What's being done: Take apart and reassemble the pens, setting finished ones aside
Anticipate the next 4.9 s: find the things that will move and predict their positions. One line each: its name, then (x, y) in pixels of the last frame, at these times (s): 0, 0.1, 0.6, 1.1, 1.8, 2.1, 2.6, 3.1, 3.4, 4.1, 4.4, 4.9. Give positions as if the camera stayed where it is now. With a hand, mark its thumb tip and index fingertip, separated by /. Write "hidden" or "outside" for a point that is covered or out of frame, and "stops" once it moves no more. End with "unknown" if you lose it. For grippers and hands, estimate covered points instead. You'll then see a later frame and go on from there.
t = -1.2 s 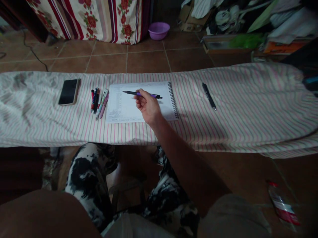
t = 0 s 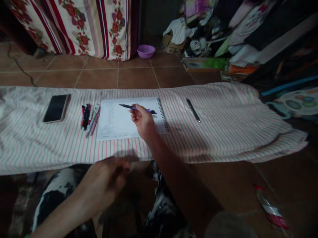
purple and black pen: (138, 108) (138, 107) (148, 102) (164, 99) (179, 104) (164, 106) (140, 110) (129, 114) (130, 114) stops
left hand: (124, 172)/(126, 171) (132, 151)/(134, 155) (152, 140)/(157, 135) (133, 136)/(140, 131) (144, 139)/(147, 132) (142, 138)/(145, 131) (127, 136)/(128, 129) (118, 138)/(120, 131) stops
right hand: (137, 104)/(134, 106) (136, 103)/(133, 104) (145, 96)/(141, 97) (157, 95)/(156, 99) (170, 100)/(168, 102) (156, 102)/(153, 104) (128, 110)/(130, 112) (119, 116)/(119, 118) (120, 116)/(121, 118) stops

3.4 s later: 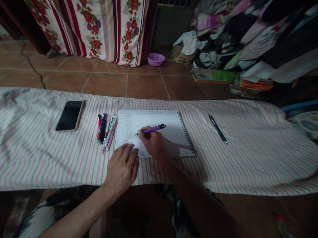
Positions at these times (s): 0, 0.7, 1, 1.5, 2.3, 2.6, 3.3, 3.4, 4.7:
purple and black pen: (151, 130) (151, 131) (154, 130) (153, 130) (153, 130) (157, 129) (183, 124) (189, 122) (236, 124)
left hand: (137, 159)/(139, 150) (136, 159)/(139, 150) (136, 159)/(139, 149) (136, 159)/(139, 150) (136, 159)/(139, 150) (136, 158)/(139, 150) (144, 153)/(146, 149) (145, 153)/(147, 149) (148, 155)/(150, 151)
right hand: (140, 132)/(139, 133) (139, 132)/(139, 135) (141, 131)/(141, 134) (141, 132)/(141, 134) (142, 133)/(141, 135) (143, 130)/(143, 133) (164, 121)/(162, 121) (169, 121)/(167, 119) (233, 132)/(232, 130)

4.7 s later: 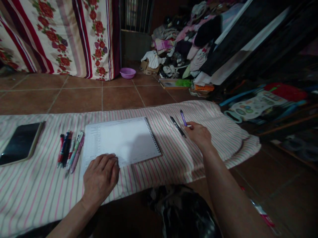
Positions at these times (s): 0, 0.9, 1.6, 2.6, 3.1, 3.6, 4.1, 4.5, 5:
purple and black pen: (184, 120) (179, 126) stops
pale green patterned pen: (75, 151) (75, 151) (75, 151) (77, 142) (70, 136) (66, 133) (86, 132) (93, 135) (108, 133)
left hand: (116, 164)/(118, 160) (116, 165)/(118, 161) (106, 160)/(110, 156) (75, 152)/(74, 153) (65, 141)/(67, 138) (68, 137)/(69, 133) (93, 135)/(90, 133) (103, 136)/(101, 134) (100, 138)/(99, 133)
right hand: (185, 127)/(186, 125) (183, 128)/(182, 127) (146, 127)/(145, 124) (107, 143)/(103, 141) (109, 141)/(105, 140) (106, 143)/(102, 142) (103, 143)/(104, 138) (108, 135)/(109, 134) (123, 127)/(124, 126)

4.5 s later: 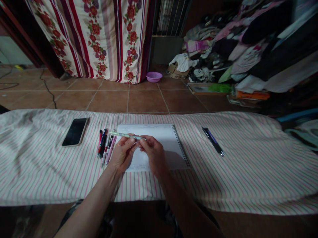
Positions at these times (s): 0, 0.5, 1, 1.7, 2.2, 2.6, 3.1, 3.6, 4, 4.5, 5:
pale green patterned pen: (127, 136) (139, 137) (136, 137) (139, 139) (138, 142) stops
left hand: (135, 139)/(134, 137) (133, 140)/(132, 136) (131, 139)/(130, 135) (134, 142)/(133, 139) (136, 146)/(135, 143) (135, 147)/(136, 145) stops
right hand: (141, 139)/(140, 138) (154, 134)/(154, 132) (151, 135)/(152, 133) (155, 135)/(153, 132) (152, 136)/(151, 133) (152, 135)/(151, 135) (148, 138)/(148, 137) stops

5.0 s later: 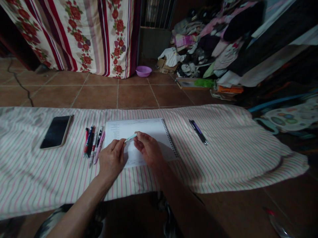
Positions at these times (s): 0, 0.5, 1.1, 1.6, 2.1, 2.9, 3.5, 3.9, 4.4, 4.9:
left hand: (123, 145)/(125, 140) (128, 147)/(127, 140) (127, 147)/(128, 142) (127, 147)/(128, 143) (127, 148)/(128, 143) (124, 146)/(124, 142) (125, 145)/(124, 141) (124, 145)/(124, 141) (125, 144)/(125, 141) (124, 138)/(123, 134)
right hand: (137, 133)/(137, 134) (142, 131)/(142, 133) (139, 132)/(141, 134) (142, 131)/(143, 132) (142, 132)/(142, 133) (141, 131)/(142, 133) (140, 132)/(142, 134) (140, 133)/(141, 134) (140, 132)/(143, 134) (145, 132)/(148, 135)

